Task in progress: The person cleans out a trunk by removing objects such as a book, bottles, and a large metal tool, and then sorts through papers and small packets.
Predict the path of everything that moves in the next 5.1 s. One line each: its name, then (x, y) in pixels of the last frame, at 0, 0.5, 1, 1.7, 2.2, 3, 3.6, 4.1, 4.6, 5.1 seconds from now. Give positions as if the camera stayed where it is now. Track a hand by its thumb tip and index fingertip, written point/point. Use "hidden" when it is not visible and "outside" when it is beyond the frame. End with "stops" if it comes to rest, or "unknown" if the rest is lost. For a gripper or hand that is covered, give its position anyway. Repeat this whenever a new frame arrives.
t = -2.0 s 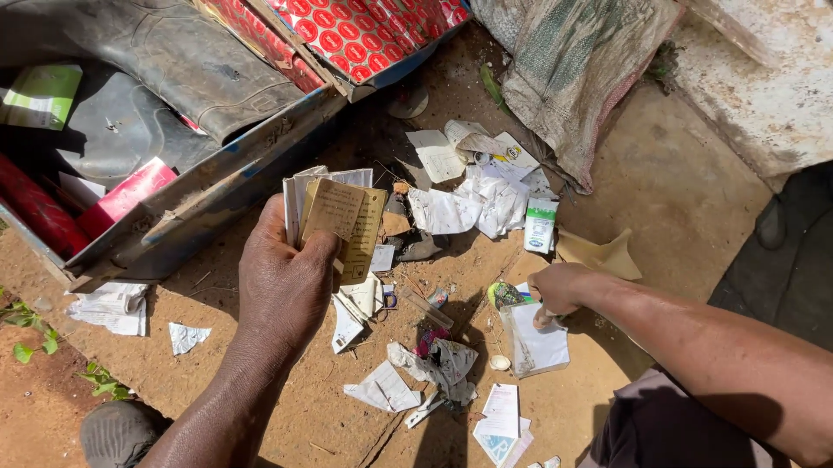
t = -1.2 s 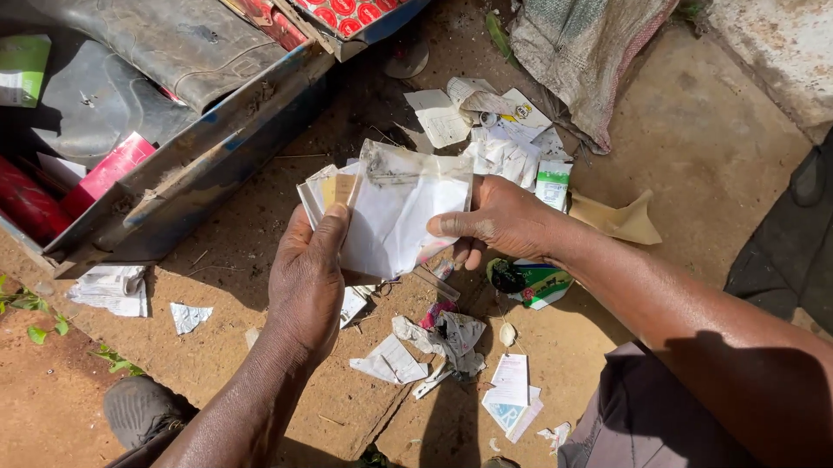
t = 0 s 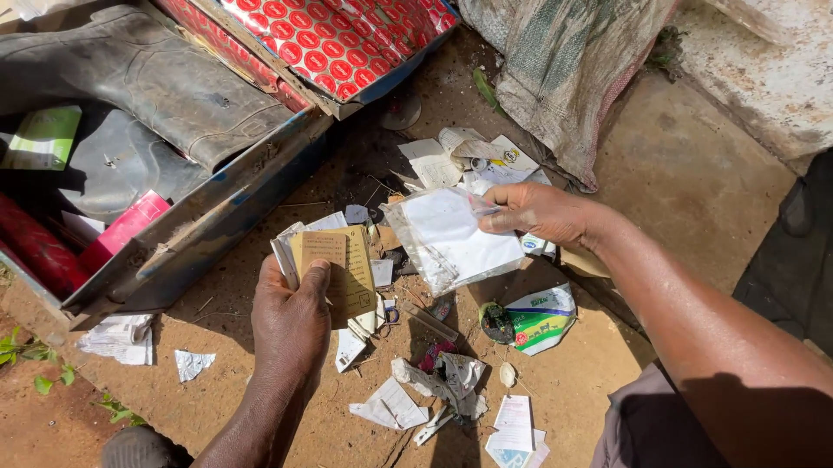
stack of brown cards and papers: (328, 270) (299, 271) hidden hidden hidden (100, 296) (73, 279) (66, 277) outside outside
clear plastic sleeve with white paper: (453, 237) (363, 284) (333, 288) (282, 275) (299, 289) (84, 262) (31, 245) (10, 249) outside outside
white and green plastic packet: (536, 243) (536, 243) hidden hidden (331, 340) (184, 299) (160, 270) (150, 271) (30, 275) outside
large crumpled white paper: (448, 228) (448, 228) (448, 228) (410, 205) (388, 363) (339, 317) stops
dusty gray-brown cloth cap: (405, 240) (405, 240) (405, 240) (405, 240) (405, 240) (405, 240) (380, 174) (362, 209) (330, 192) outside
left hand: (332, 251)/(327, 254) (310, 268)/(337, 254) (316, 285)/(313, 277) (274, 287)/(269, 266) (311, 310)/(315, 285) (159, 294)/(156, 279) (137, 272)/(136, 264) (120, 272)/(120, 269) (33, 278)/(42, 276) outside
right hand: (482, 224)/(480, 221) (380, 299)/(399, 284) (450, 245)/(472, 244) (498, 227)/(491, 228) (354, 328)/(343, 332) (406, 192)/(417, 202) (431, 192)/(436, 182) (415, 193)/(403, 172) (404, 162)/(392, 133) (169, 50)/outside

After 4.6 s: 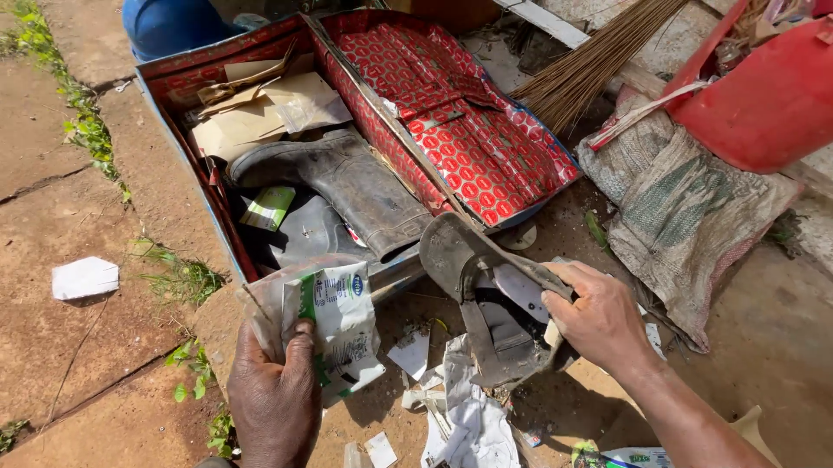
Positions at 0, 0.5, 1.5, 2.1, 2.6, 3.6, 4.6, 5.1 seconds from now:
stack of brown cards and papers: (262, 320) (205, 311) (189, 298) (188, 292) (276, 297) hidden hidden hidden
clear plastic sleeve with white paper: (280, 296) (219, 285) (203, 274) (203, 269) (292, 276) hidden (381, 342) (369, 340)
white and green plastic packet: (338, 325) (303, 302) (292, 292) (285, 291) (351, 305) (473, 443) (427, 388) (424, 372)
large crumpled white paper: (471, 419) (471, 419) (471, 419) (471, 419) (464, 383) (501, 371) (470, 305) (430, 288)
dusty gray-brown cloth cap: (495, 302) (366, 113) (370, 179) (385, 185) stops
left hand: (305, 319)/(299, 317) (250, 300)/(235, 289) (237, 290)/(220, 281) (240, 286)/(223, 277) (317, 294)/(311, 292) (454, 421)/(468, 406) (408, 364)/(408, 347) (398, 363)/(395, 341)
right hand: (557, 291)/(545, 263) (397, 175)/(402, 135) (361, 212)/(384, 192) (490, 327)/(497, 311) (506, 339)/(517, 329) (520, 354)/(524, 343) (505, 316)/(511, 298) (436, 345)/(423, 328)

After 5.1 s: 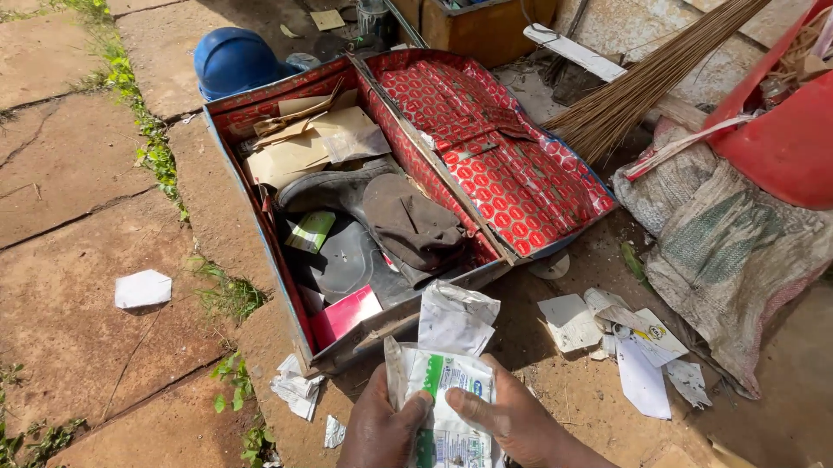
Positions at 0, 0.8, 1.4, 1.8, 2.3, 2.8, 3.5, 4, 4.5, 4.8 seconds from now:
white and green plastic packet: (449, 406) (333, 266) stops
large crumpled white paper: (456, 320) (344, 227) stops
white and yellow KBL booklet with loose sheet: (648, 354) (648, 354) (648, 354) (630, 349) (622, 366) (516, 429) (499, 398) stops
left hand: (424, 395)/(420, 372) (395, 351)/(367, 315) (420, 400)/(406, 360) (440, 403)/(426, 360) (490, 396)/(484, 373) (498, 424)/(465, 363) (450, 399)/(456, 416) (450, 410)/(466, 398) (448, 416)/(466, 395) (446, 419)/(465, 395)
right hand: (462, 380)/(448, 361) (348, 212)/(351, 190) (649, 328)/(672, 325) (649, 353)/(652, 348) (641, 360)/(626, 335) (524, 404)/(494, 378) (508, 411)/(484, 370) stops

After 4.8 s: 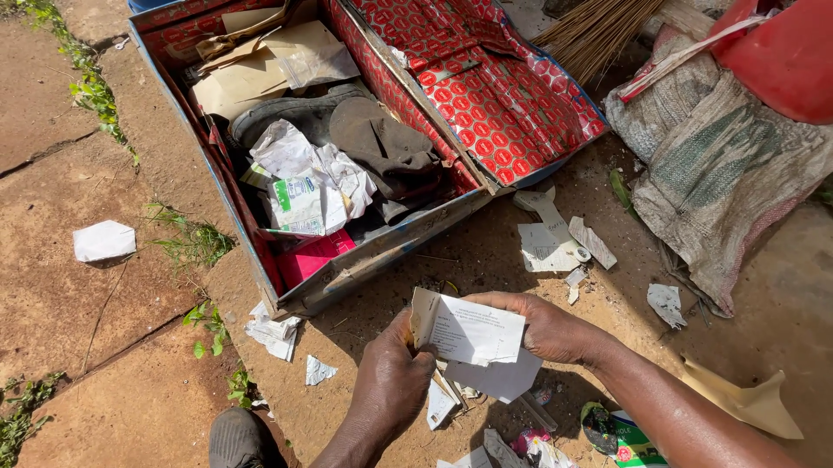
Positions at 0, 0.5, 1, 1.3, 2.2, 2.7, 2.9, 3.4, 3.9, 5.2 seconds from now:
white and yellow KBL booklet with loose sheet: (474, 334) (475, 335) (475, 336) (474, 336) (473, 335) (464, 326) (463, 324) (457, 322) (448, 325) (442, 326)
left hand: (420, 354)/(440, 329) (419, 354)/(440, 331) (420, 356)/(443, 319) (421, 355)/(444, 312) (428, 351)/(427, 302) (408, 332)/(426, 328) (409, 332)/(428, 317) (407, 337)/(414, 300) (398, 319)/(409, 327) (403, 326)/(419, 322)
right hand: (485, 344)/(461, 305) (487, 341)/(462, 305) (488, 337)/(463, 304) (490, 339)/(465, 303) (485, 342)/(464, 320) (487, 342)/(462, 303) (482, 340)/(459, 301) (471, 331)/(454, 304) (480, 341)/(451, 292) (469, 328)/(461, 311)

